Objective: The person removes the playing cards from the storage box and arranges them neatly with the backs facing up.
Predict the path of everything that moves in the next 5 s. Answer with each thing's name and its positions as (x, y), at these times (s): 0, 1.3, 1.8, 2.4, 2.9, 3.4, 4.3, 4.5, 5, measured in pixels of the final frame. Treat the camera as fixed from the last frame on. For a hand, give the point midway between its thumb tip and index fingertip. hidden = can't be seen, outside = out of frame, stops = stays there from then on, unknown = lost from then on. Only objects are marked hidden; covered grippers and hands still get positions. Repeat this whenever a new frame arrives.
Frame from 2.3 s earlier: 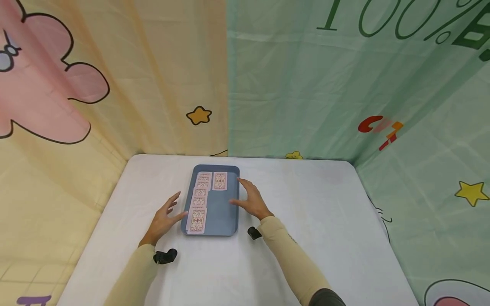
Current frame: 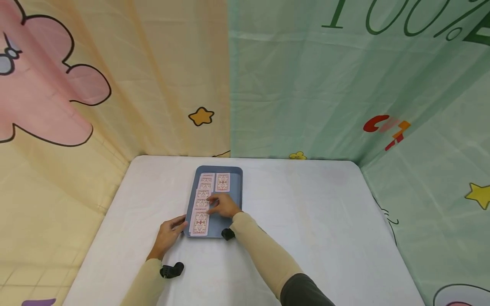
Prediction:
pink-backed playing card: (200, 223) (201, 223) (201, 224) (201, 223) (201, 222) (200, 223) (206, 218) (209, 214) (216, 208)
right hand: (204, 208) (202, 214) (201, 213) (201, 213) (200, 214) (199, 214) (204, 208) (207, 205) (214, 198)

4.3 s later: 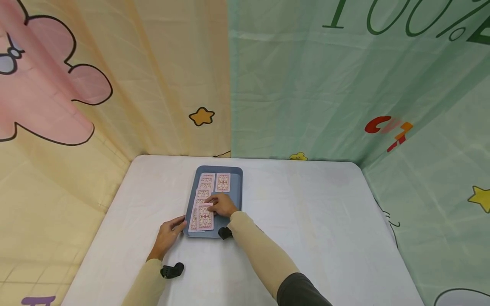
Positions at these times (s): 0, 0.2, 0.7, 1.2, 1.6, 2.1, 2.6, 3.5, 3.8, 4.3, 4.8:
pink-backed playing card: (205, 218) (209, 214) (216, 208) (224, 200) (232, 194) (241, 188) (251, 183) stops
right hand: (203, 208) (207, 205) (214, 198) (223, 191) (232, 184) (242, 179) (252, 173) (257, 177) stops

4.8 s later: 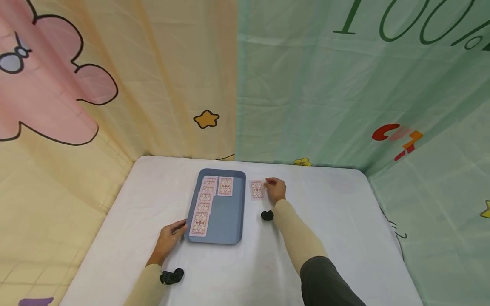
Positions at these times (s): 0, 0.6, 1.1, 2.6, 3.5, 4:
right hand: (263, 182) (256, 184) (247, 185) (208, 204) (201, 213) (201, 215)

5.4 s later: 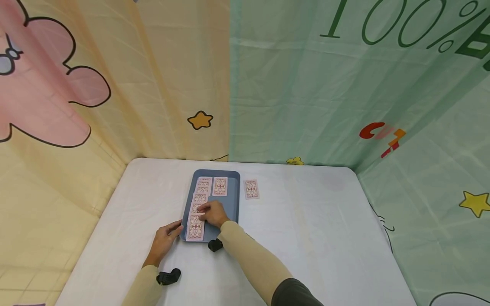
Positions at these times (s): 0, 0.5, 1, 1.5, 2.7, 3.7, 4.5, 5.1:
pink-backed playing card: (195, 227) (195, 227) (200, 223) (210, 213) (241, 192) (266, 188) stops
right hand: (195, 217) (195, 218) (199, 214) (210, 204) (243, 183) (268, 179) (272, 181) (275, 182)

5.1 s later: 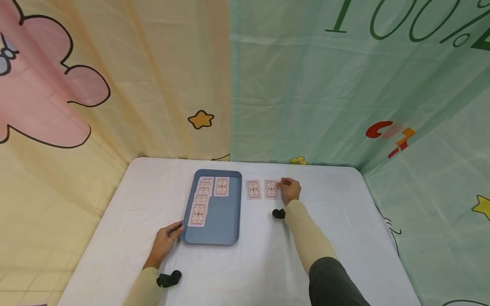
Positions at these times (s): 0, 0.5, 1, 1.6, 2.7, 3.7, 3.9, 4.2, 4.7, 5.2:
right hand: (278, 182) (268, 187) (250, 192) (230, 194) (201, 203) (197, 206) (196, 207) (196, 209) stops

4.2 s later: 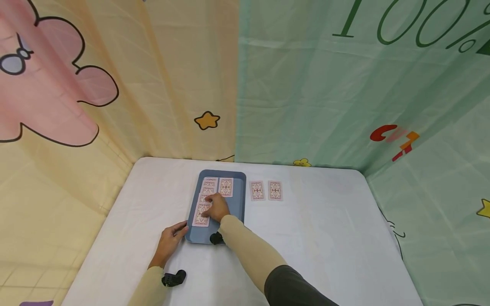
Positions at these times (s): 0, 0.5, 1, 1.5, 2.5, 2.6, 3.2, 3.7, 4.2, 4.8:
pink-backed playing card: (201, 216) (201, 218) (201, 221) (201, 222) (205, 216) (208, 214) (226, 207) (242, 205) (255, 207) (258, 212)
right hand: (200, 209) (201, 210) (201, 212) (201, 215) (202, 206) (205, 204) (224, 196) (240, 195) (255, 196) (258, 202)

